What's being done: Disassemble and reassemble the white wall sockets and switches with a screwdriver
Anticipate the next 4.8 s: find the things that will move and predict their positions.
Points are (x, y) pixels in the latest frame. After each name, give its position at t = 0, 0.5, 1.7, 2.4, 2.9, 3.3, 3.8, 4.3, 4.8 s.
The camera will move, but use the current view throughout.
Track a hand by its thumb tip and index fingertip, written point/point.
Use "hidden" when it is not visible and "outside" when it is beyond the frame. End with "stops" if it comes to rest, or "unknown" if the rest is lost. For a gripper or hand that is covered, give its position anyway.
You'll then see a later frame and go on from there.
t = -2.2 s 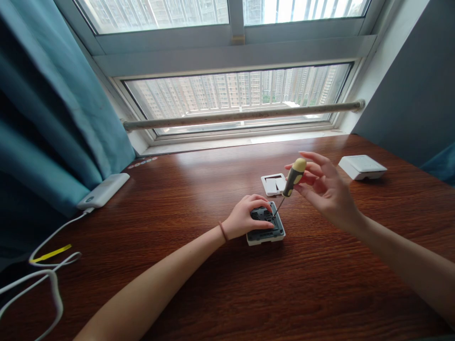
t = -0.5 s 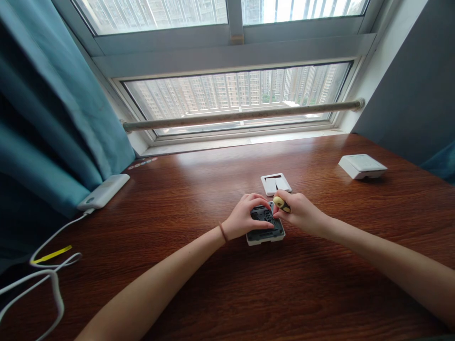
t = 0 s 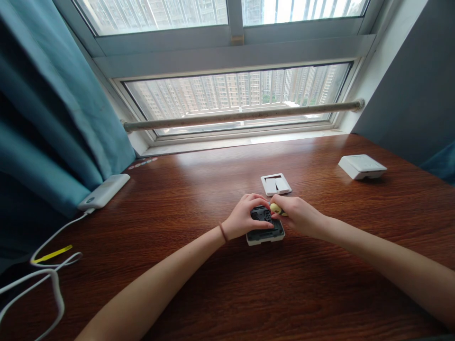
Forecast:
yellow and grey screwdriver: (279, 209) (278, 212) (277, 221) (277, 225) (307, 208) (308, 243) (306, 244) (307, 246) (308, 248)
left hand: (274, 228)/(272, 210) (274, 229)/(271, 210) (274, 229)/(271, 211) (274, 229)/(272, 212) (274, 230)/(274, 213) (272, 224)/(276, 216) (276, 220)/(276, 220) (276, 219)/(276, 220) (282, 217)/(280, 221)
right hand: (275, 215)/(272, 212) (273, 217)/(272, 213) (276, 217)/(276, 221) (276, 219)/(277, 220) (282, 204)/(289, 199) (279, 234)/(287, 225) (278, 234)/(286, 226) stops

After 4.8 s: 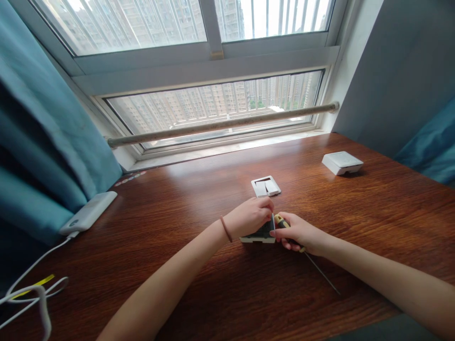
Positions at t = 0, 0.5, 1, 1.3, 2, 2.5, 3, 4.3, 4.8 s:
yellow and grey screwdriver: (299, 245) (299, 246) (312, 196) (287, 178) (281, 183) (279, 183) (280, 183) (275, 186) (274, 187)
left hand: (272, 218)/(271, 222) (271, 217)/(272, 222) (264, 248)/(266, 206) (262, 243)/(262, 212) (261, 241)/(265, 220) stops
right hand: (270, 234)/(274, 227) (270, 233)/(274, 227) (293, 172)/(296, 186) (276, 173)/(287, 176) (275, 186)/(279, 181) (279, 188)/(279, 170) (278, 186)/(280, 169) (278, 189)/(276, 165) (279, 188)/(276, 167)

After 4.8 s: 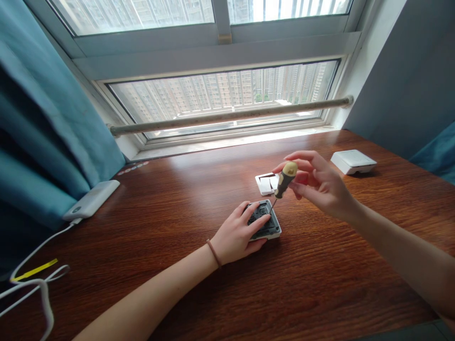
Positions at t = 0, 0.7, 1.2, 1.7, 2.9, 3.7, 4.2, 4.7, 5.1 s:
right hand: (288, 186)/(286, 163) (287, 187)/(292, 164) (290, 184)/(291, 161) (290, 183)/(294, 164) (288, 184)/(297, 161) (286, 186)/(284, 162) (289, 187)/(290, 160) (289, 186)/(291, 163) (287, 186)/(288, 158)

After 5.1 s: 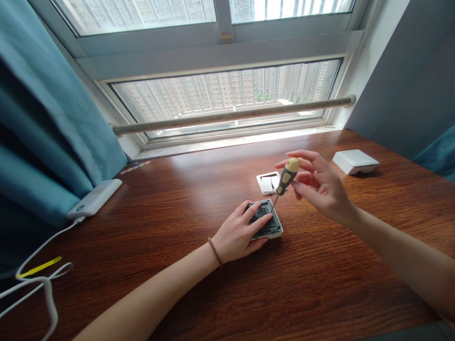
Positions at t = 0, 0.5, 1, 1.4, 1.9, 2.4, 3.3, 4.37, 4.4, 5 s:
yellow and grey screwdriver: (285, 182) (289, 184) (287, 182) (282, 182) (323, 176) (285, 201) (285, 201) (289, 234) stops
small dark screw: hidden hidden hidden hidden hidden hidden (271, 211) (253, 220) (249, 214) (186, 195)
left hand: (266, 239)/(273, 216) (266, 240)/(273, 217) (266, 240)/(273, 216) (267, 240)/(273, 216) (266, 240)/(273, 216) (266, 239)/(275, 215) (266, 240)/(271, 213) (254, 218)/(253, 218) (246, 210)/(246, 210) (186, 196)/(185, 195)
right hand: (289, 185)/(290, 158) (289, 186)/(291, 162) (290, 183)/(293, 164) (290, 182)/(289, 157) (294, 173)/(302, 173) (276, 216)/(272, 212) (272, 213)/(270, 210) (261, 222)/(259, 216) (262, 219)/(260, 214) (263, 215)/(267, 215)

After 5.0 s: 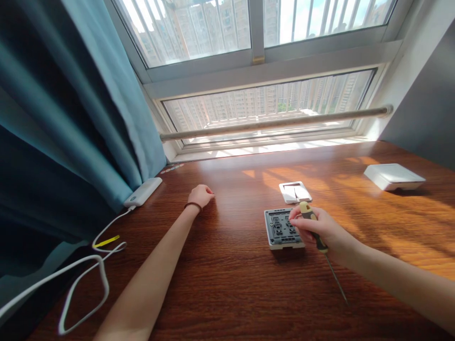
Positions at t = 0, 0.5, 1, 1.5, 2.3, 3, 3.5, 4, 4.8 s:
yellow and grey screwdriver: (318, 240) (320, 241) (321, 239) (316, 199) (303, 198) (304, 201) (302, 202) (299, 202) (296, 202)
left hand: (213, 197)/(213, 196) (212, 198)/(210, 198) (212, 200)/(207, 199) (275, 224)/(273, 214) (274, 230)/(270, 222) stops
right hand: (290, 221)/(293, 221) (291, 221)/(294, 221) (293, 217)/(296, 219) (313, 190)/(313, 198) (295, 194)/(305, 201) (294, 199)/(304, 204) (293, 204)/(301, 207) (295, 214)/(297, 202) (295, 209)/(300, 192)

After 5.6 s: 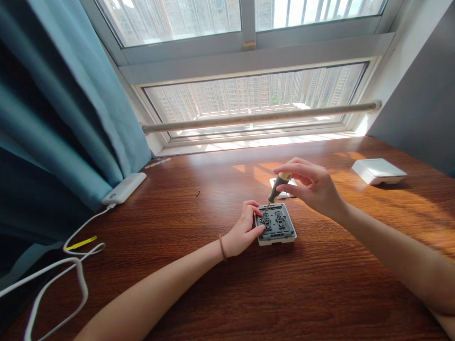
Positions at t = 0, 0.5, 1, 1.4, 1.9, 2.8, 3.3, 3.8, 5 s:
right hand: (281, 188)/(276, 172) (274, 197)/(277, 175) (275, 196)/(274, 174) (276, 194)/(275, 176) (275, 197)/(277, 176) (281, 187)/(282, 167) (278, 190)/(279, 168) (277, 189)/(284, 168) (281, 190)/(284, 169)

